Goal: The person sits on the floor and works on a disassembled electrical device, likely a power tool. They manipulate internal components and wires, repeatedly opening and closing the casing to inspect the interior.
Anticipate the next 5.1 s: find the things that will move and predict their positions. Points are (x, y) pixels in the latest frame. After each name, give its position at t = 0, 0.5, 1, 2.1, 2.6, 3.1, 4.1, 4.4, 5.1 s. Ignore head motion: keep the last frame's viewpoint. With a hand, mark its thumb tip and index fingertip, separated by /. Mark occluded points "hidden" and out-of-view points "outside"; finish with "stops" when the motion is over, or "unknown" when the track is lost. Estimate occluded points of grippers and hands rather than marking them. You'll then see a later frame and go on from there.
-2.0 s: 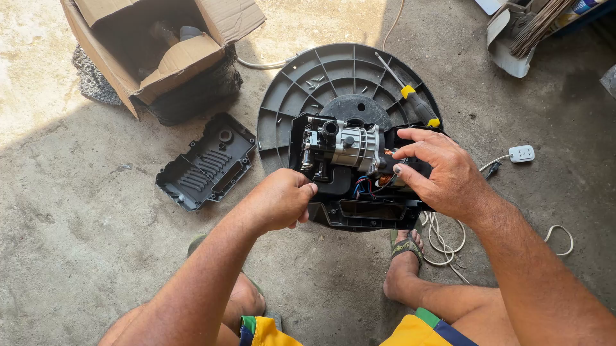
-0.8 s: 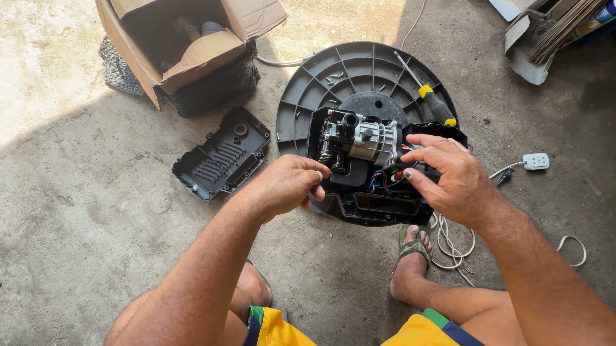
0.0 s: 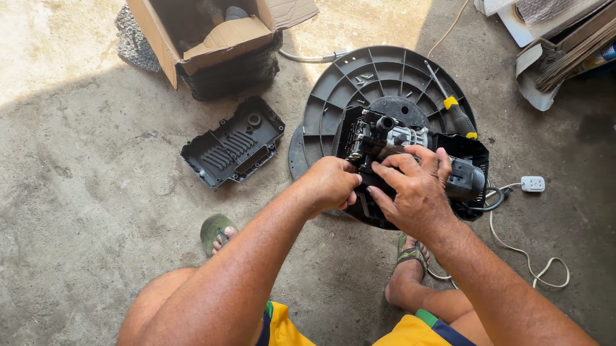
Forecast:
black plastic casing half with handle: (409, 180) (406, 178) (402, 186) (395, 189) (392, 189) (399, 185) (419, 139) (412, 139) (418, 121)
left hand: (361, 178)/(363, 185) (360, 178)/(359, 187) (337, 151)/(332, 144) (331, 167)/(323, 136) (332, 161)/(326, 139) (330, 154)/(329, 162) (365, 91)/(346, 84) (357, 90)/(337, 90) (357, 74)/(341, 77)
right hand: (375, 192)/(377, 169) (373, 173)/(376, 171) (448, 170)/(454, 154) (460, 217)/(478, 174) (450, 217)/(453, 190) (474, 205)/(460, 182) (505, 116)/(493, 117) (501, 116)/(499, 108) (508, 112)/(495, 98)

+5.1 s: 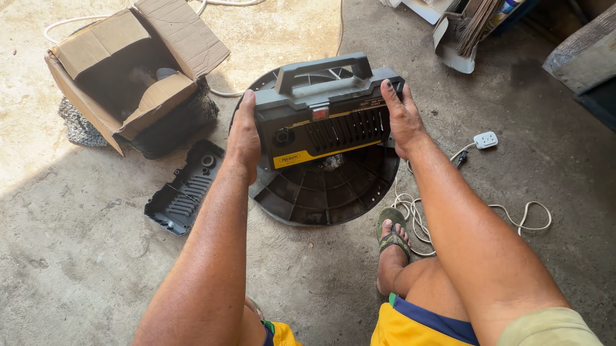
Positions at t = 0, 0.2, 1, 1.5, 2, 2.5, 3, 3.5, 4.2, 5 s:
black plastic casing half with handle: (325, 117) (325, 121) (329, 135) (346, 163) (346, 171) (354, 181) (353, 188) (351, 184) (366, 171) (370, 170)
left hand: (248, 98)/(252, 103) (242, 90)/(252, 100) (227, 80)/(268, 101) (282, 126)/(265, 105) (283, 160)/(245, 119) (297, 118)/(269, 116) (298, 128)/(277, 110) (291, 114)/(273, 110) (292, 165)/(287, 165) (302, 152)/(295, 156)
right hand: (387, 85)/(389, 75) (385, 94)/(385, 85) (405, 110)/(401, 104) (425, 189)/(419, 167) (405, 175)/(407, 133) (416, 192)/(419, 157) (417, 215)/(424, 192) (419, 208)/(418, 199) (436, 187)/(422, 182) (445, 182)/(429, 179)

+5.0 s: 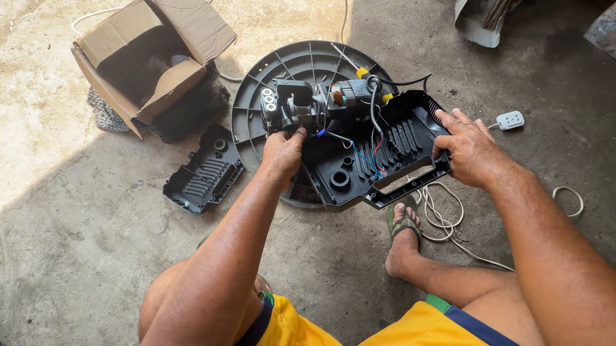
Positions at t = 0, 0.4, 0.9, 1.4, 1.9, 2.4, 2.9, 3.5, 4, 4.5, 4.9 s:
left hand: (303, 132)/(299, 137) (303, 138)/(301, 136) (301, 141)/(298, 137) (300, 135)/(299, 138) (309, 133)/(300, 139) (304, 143)/(297, 142) (295, 140)/(295, 136) (303, 139)/(299, 142) (295, 142)/(297, 141) (298, 139)/(296, 142) (294, 133)/(295, 138)
right hand: (455, 163)/(438, 160) (447, 166)/(439, 159) (449, 163)/(438, 159) (445, 165)/(438, 160) (444, 166)/(436, 159) (447, 165)/(433, 153) (441, 169)/(433, 154) (446, 164)/(430, 151) (445, 158)/(428, 145) stops

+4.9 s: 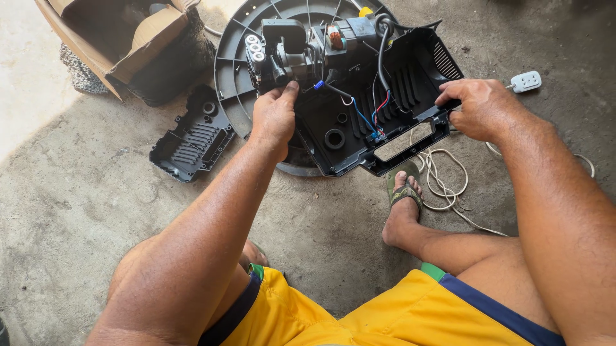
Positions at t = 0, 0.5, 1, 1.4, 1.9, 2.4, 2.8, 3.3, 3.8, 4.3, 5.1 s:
small blue wire connector cap: (319, 85) (319, 85) (319, 85) (319, 85) (319, 85) (319, 85) (319, 85) (319, 85) (319, 85) (319, 87) (338, 61)
black-sleeved blue wire: (348, 97) (348, 97) (348, 97) (348, 97) (348, 97) (348, 97) (343, 113) (344, 98) (344, 98) (342, 92) (347, 86)
left hand: (294, 83)/(293, 91) (306, 87)/(299, 92) (302, 87)/(299, 91) (298, 93)/(294, 94) (302, 124)/(279, 119) (347, 138)/(354, 117) (359, 149)/(355, 139) (361, 154)/(369, 128) (325, 103)/(312, 86) (315, 91)/(318, 89) (331, 77)/(332, 65)
right hand: (458, 118)/(440, 104) (456, 121)/(441, 105) (454, 121)/(439, 107) (454, 123)/(444, 95) (406, 107)/(408, 96) (394, 120)/(383, 105) (407, 126)/(411, 123) (401, 125)/(407, 120) (353, 107)/(355, 86) (355, 104)/(357, 98) (351, 100)/(342, 100)

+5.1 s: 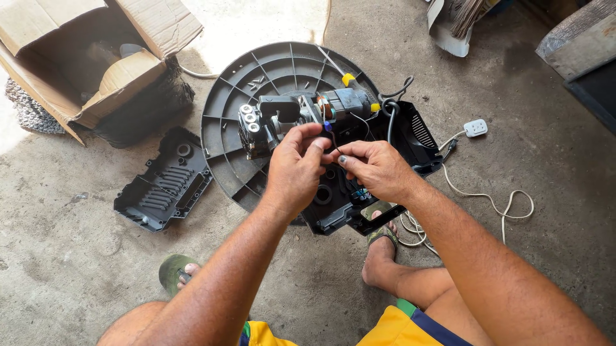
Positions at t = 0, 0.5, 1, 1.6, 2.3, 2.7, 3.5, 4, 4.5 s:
small blue wire connector cap: (327, 126) (350, 123) (353, 129) (356, 132) (354, 131) stops
black-sleeved blue wire: (337, 149) (344, 145) (343, 127) (346, 134) (344, 133) stops
left hand: (323, 142)/(321, 128) (344, 138)/(350, 125) (345, 131)/(350, 132) (346, 134)/(348, 131) (341, 134)/(344, 135) stops
right hand: (340, 161)/(330, 158) (359, 130)/(354, 123) (360, 124)/(355, 131) (362, 127)/(358, 134) (355, 131)/(356, 139) (367, 133)/(361, 117) (356, 136)/(353, 133) stops

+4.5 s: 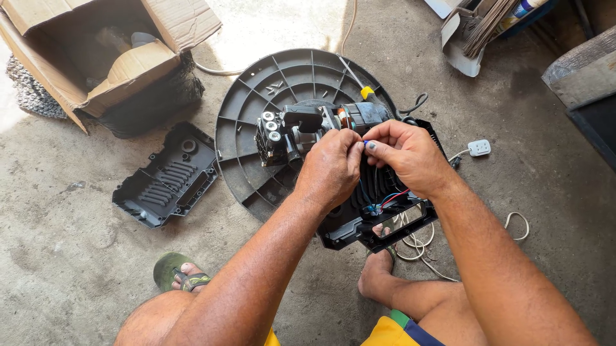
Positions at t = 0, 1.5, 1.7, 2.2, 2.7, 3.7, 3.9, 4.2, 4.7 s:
small blue wire connector cap: (367, 142) (373, 141) (383, 131) (373, 135) (380, 135) (363, 140) (362, 139) (366, 135) (368, 135)
left hand: (361, 144)/(358, 147) (356, 145)/(354, 150) (354, 144)/(354, 150) (352, 139)/(354, 144) (352, 138)/(353, 143) (354, 141)/(354, 146) (354, 141)/(354, 144) (353, 140)/(353, 145) (348, 137)/(352, 146)
right hand: (371, 148)/(367, 143) (375, 144)/(370, 136) (389, 135)/(383, 127) (383, 133)/(372, 131) (386, 132)/(375, 129) (371, 137)/(363, 133) (368, 141)/(362, 134) (371, 134)/(367, 132) (374, 133)/(370, 134)

